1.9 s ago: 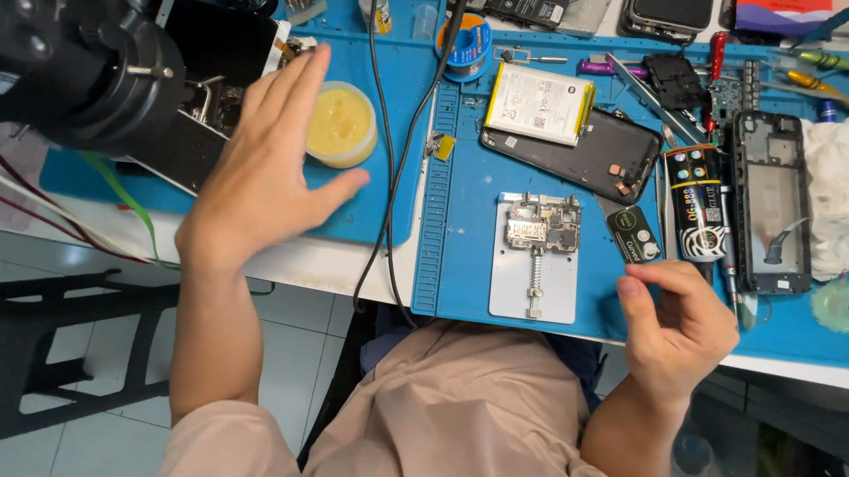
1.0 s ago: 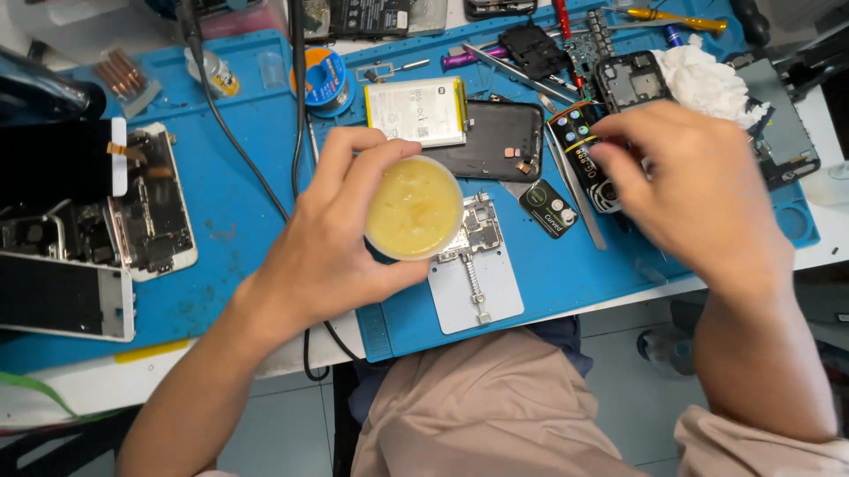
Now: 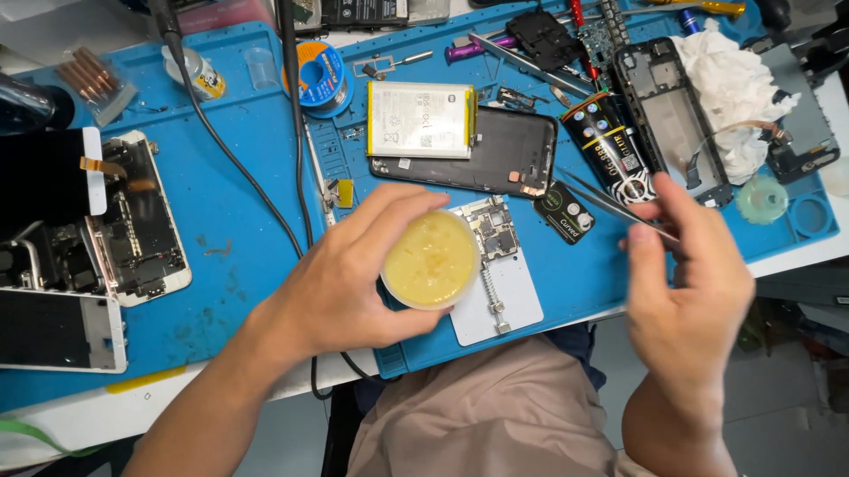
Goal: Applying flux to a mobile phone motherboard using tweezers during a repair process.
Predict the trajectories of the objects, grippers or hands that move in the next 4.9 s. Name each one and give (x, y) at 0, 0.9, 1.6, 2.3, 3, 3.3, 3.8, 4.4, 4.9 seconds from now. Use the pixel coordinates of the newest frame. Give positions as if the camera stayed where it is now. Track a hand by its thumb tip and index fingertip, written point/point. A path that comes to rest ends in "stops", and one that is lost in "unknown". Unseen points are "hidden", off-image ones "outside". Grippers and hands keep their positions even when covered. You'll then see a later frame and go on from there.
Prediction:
round tub of yellow flux paste: (430, 260) (436, 259) (434, 264) (437, 267) (437, 275) (438, 276) (437, 268) (424, 241) (417, 241)
long steel tweezers: (626, 216) (629, 237) (568, 242) (558, 251) (555, 250) (554, 246) (590, 244) (607, 260) (608, 270)
left hand: (447, 302)/(444, 199) (451, 302)/(454, 204) (447, 304)/(456, 210) (449, 301)/(458, 213) (449, 312)/(461, 220) (449, 311)/(461, 219) (450, 306)/(457, 209) (454, 280)/(428, 181) (452, 269)/(416, 177)
right hand: (639, 223)/(652, 181) (593, 259)/(609, 225) (518, 249)/(550, 234) (506, 261)/(536, 245) (506, 260)/(535, 243) (508, 259)/(536, 240) (551, 255)/(574, 235) (579, 260)/(606, 250) (573, 268)/(605, 257)

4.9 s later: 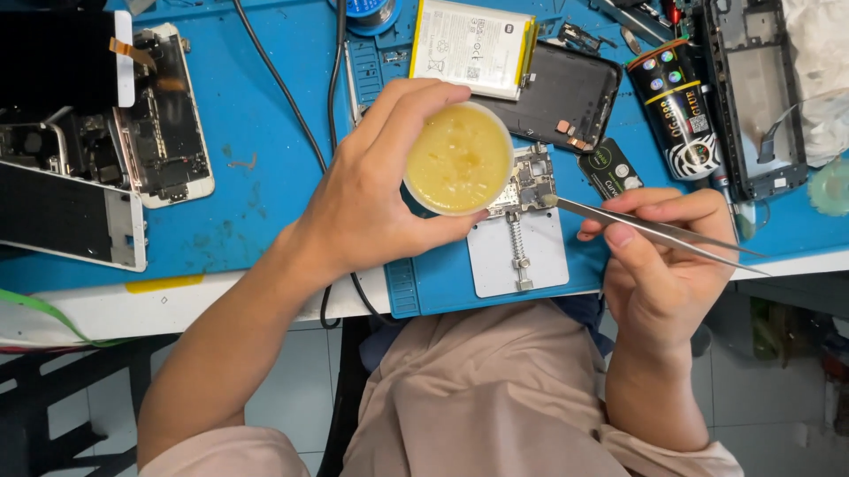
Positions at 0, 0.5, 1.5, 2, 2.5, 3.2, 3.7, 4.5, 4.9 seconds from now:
round tub of yellow flux paste: (456, 158) (422, 159) (426, 157) (440, 156) (440, 156) (440, 156) hidden hidden hidden
long steel tweezers: (653, 232) (647, 228) (649, 218) (650, 219) (650, 215) (643, 229) (596, 243) (589, 252) (599, 262)
left hand: (482, 209)/(461, 96) (445, 214)/(437, 100) (449, 223)/(431, 94) (332, 8)/outside outside (502, 149)/(496, 93) (498, 174)/(477, 138) stops
right hand: (613, 226)/(651, 219) (605, 225)/(639, 216) (635, 215)/(642, 206) (635, 215)/(640, 207) (633, 211)/(640, 203) (629, 229)/(638, 220) (605, 255)/(602, 243) (593, 268)/(586, 261) (606, 277)/(600, 268)

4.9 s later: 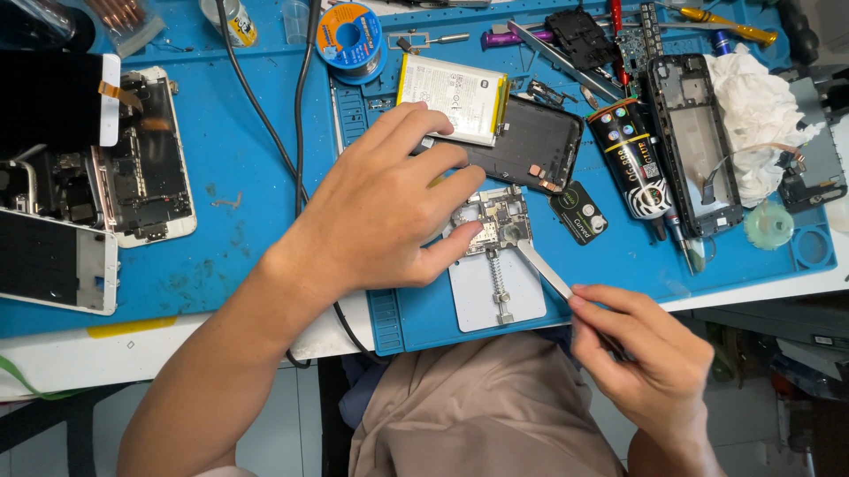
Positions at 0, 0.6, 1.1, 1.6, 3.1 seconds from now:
round tub of yellow flux paste: hidden (409, 204) (420, 205) (410, 206) (215, 112)
long steel tweezers: (573, 299) (616, 280) (630, 246) (641, 249) (621, 235)
left hand: (483, 223)/(466, 185) (397, 258)/(420, 157) (402, 259)/(420, 164) (409, 256)/(414, 155) (277, 177)/(125, 91)
right hand: (580, 314)/(575, 305) (617, 294)/(615, 287) (635, 265)/(642, 257) (654, 262)/(656, 253) (637, 259)/(643, 260)

